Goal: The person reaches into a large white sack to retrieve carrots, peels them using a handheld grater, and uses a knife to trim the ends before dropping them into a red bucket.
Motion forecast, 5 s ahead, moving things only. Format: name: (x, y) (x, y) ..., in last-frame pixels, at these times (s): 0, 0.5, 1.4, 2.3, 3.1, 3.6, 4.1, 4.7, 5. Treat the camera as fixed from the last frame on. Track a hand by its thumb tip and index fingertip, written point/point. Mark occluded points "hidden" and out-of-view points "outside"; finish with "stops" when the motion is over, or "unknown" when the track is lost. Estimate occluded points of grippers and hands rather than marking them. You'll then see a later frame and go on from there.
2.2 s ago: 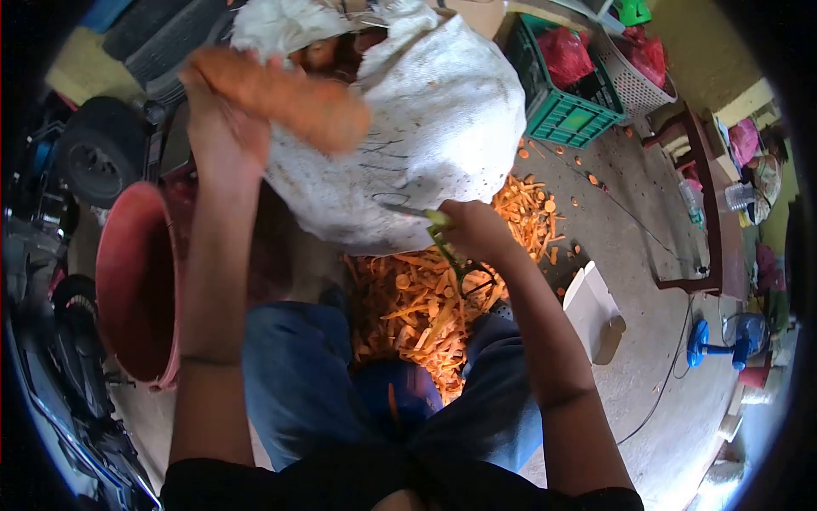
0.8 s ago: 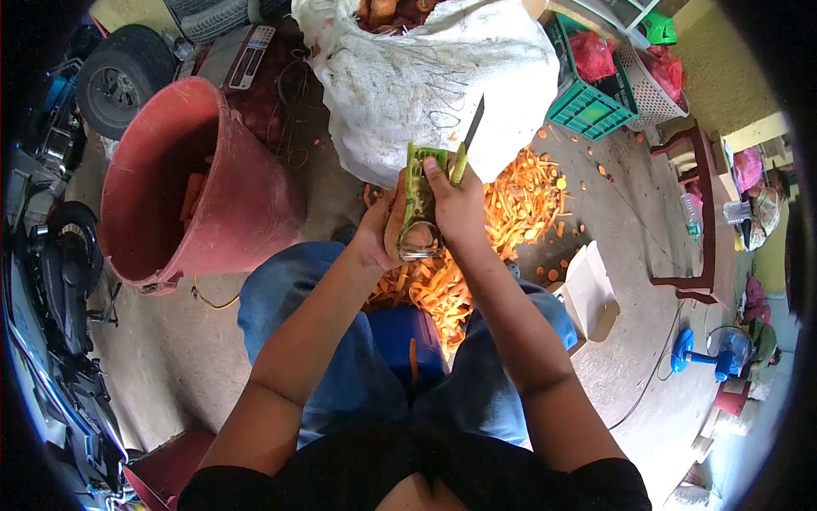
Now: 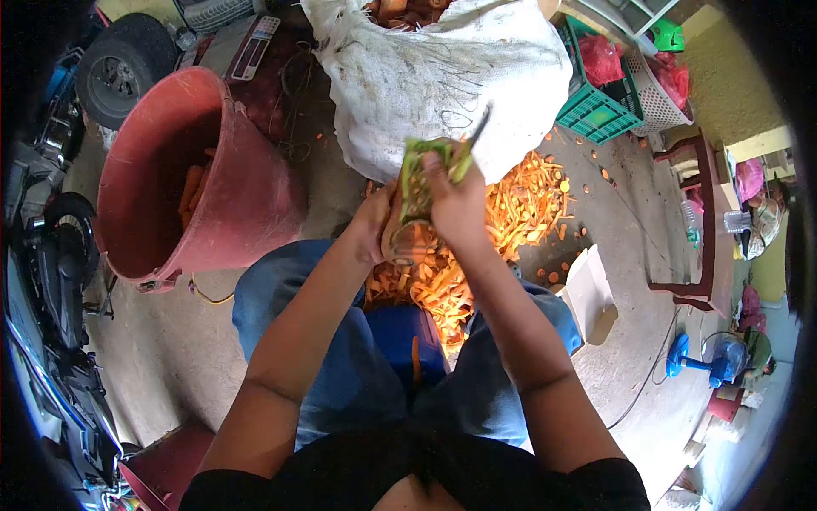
large orange carrot: (402, 227) (439, 268) (444, 276) (440, 261) (414, 232) (430, 234) (419, 240) (415, 212) (409, 215)
green handheld grater-peeler: (417, 192) (523, 147) (513, 156) (519, 158) (431, 201) (486, 167) (431, 202) (484, 164) (435, 187)
knife with yellow-green handle: (468, 147) (572, 142) (558, 144) (566, 146) (468, 151) (543, 142) (470, 164) (536, 138) (486, 144)
left hand: (397, 178)/(422, 186) (440, 219)/(454, 241) (449, 229)/(461, 251) (445, 219)/(455, 237) (420, 192)/(438, 204) (429, 197)/(448, 218) (422, 194)/(440, 206) (411, 180)/(432, 196) (416, 180)/(442, 187)
right hand: (434, 155)/(436, 150) (547, 132)/(545, 139) (534, 137)/(536, 144) (542, 141)/(542, 147) (450, 166)/(457, 160) (510, 144)/(505, 148) (445, 166)/(451, 161) (504, 138)/(497, 142) (452, 152)/(452, 152)

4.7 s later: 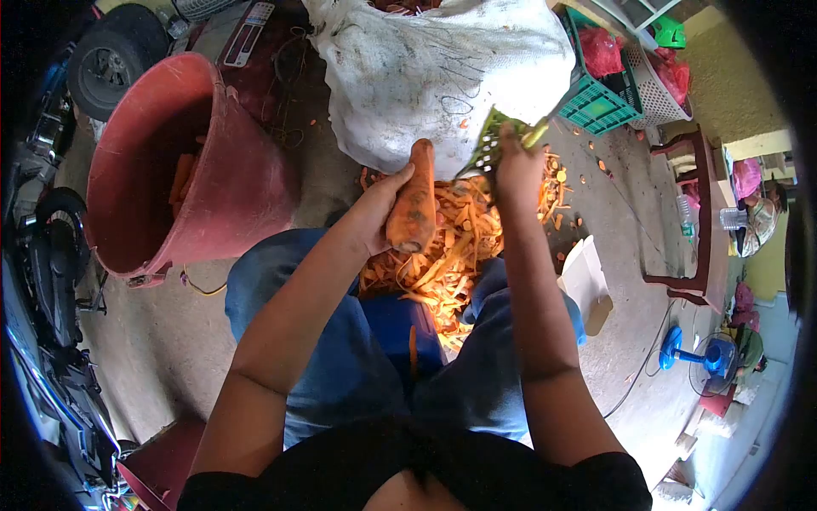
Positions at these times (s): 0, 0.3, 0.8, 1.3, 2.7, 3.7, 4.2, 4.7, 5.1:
large orange carrot: (415, 199) (408, 202) (429, 210) (422, 200) (427, 203) (426, 201) (434, 230) (421, 187) (429, 206)
green handheld grater-peeler: (486, 151) (436, 174) (519, 147) (473, 159) (471, 164) (465, 172) (448, 180) (457, 147) (453, 142)
knife with yellow-green handle: (541, 126) (491, 130) (575, 134) (527, 122) (531, 126) (528, 135) (496, 151) (528, 111) (495, 115)
left hand: (411, 167)/(432, 183) (415, 166)/(443, 174) (428, 178)/(454, 202) (434, 184)/(434, 187) (433, 181)/(441, 190) (427, 174)/(447, 187) (435, 200)/(454, 211) (417, 163)/(441, 178) (426, 167)/(444, 190)
right hand: (509, 126)/(500, 129) (455, 138)/(455, 137) (544, 127)/(540, 134) (492, 129)/(488, 132) (497, 129)/(488, 134) (488, 137)/(477, 142) (483, 138)/(481, 143) (486, 114)/(478, 119) (483, 110)/(482, 114)

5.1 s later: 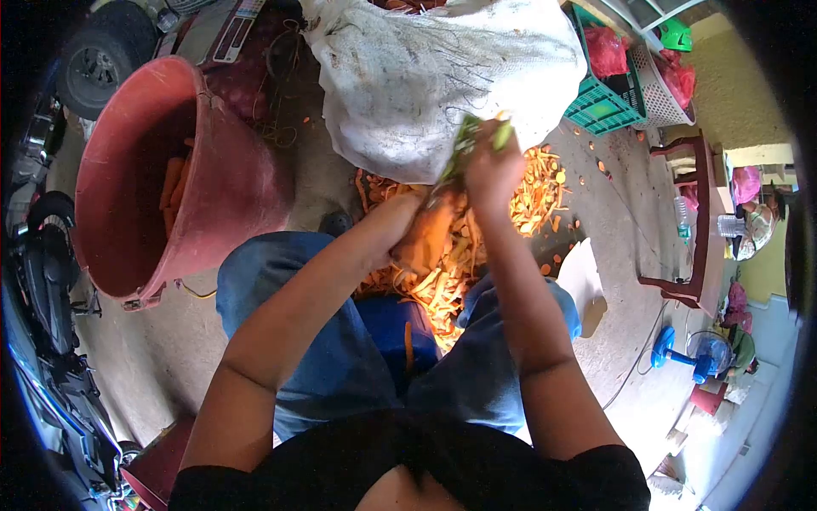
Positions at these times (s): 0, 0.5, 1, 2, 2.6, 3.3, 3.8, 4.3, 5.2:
large orange carrot: (430, 230) (413, 174) (410, 198) (414, 254) (456, 278) (422, 238) (445, 267) (446, 254) (425, 217)
green handheld grater-peeler: (457, 160) (449, 138) (432, 156) (436, 215) (554, 179) (534, 185) (498, 205) (524, 192) (453, 202)
knife with yellow-green handle: (503, 133) (523, 99) (487, 111) (489, 175) (611, 182) (603, 181) (572, 178) (589, 177) (527, 154)
left hand: (429, 189)/(447, 212) (417, 153)/(435, 171) (413, 166)/(431, 184) (419, 212)/(438, 224) (450, 252)/(467, 272) (444, 240)/(440, 231) (456, 241)/(461, 252) (446, 216)/(469, 247) (430, 183)/(455, 191)
right hand: (491, 127)/(489, 130) (479, 100)/(470, 106) (463, 116)/(463, 122) (469, 169)/(468, 172) (592, 166)/(580, 165) (569, 165)/(556, 164) (528, 178)/(521, 173) (554, 168)/(546, 161) (486, 157)/(480, 160)

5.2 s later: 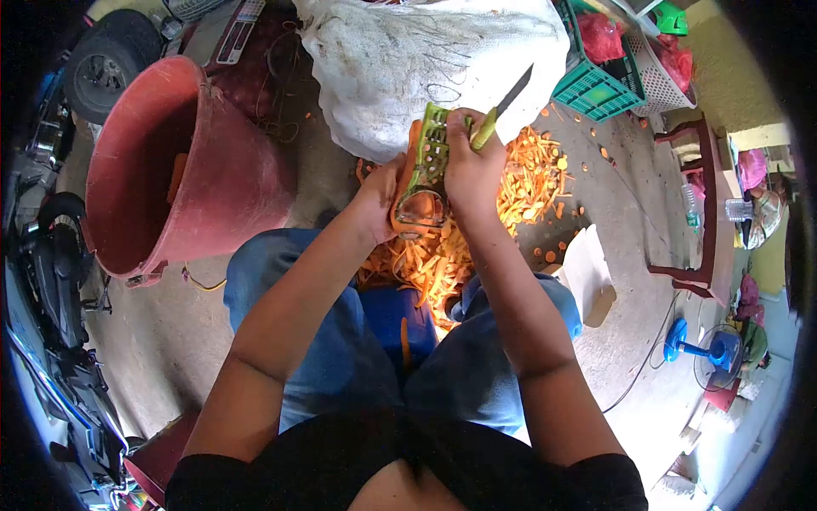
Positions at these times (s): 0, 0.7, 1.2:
large orange carrot: (407, 185) (437, 216) (401, 183)
green handheld grater-peeler: (429, 164) (518, 126) (434, 148)
knife with yellow-green handle: (498, 112) (571, 120) (504, 99)
left hand: (411, 151)/(437, 159) (435, 180)/(460, 211) (404, 150)/(427, 166)
right hand: (457, 118)/(453, 123) (554, 108)/(549, 111) (460, 106)/(453, 112)

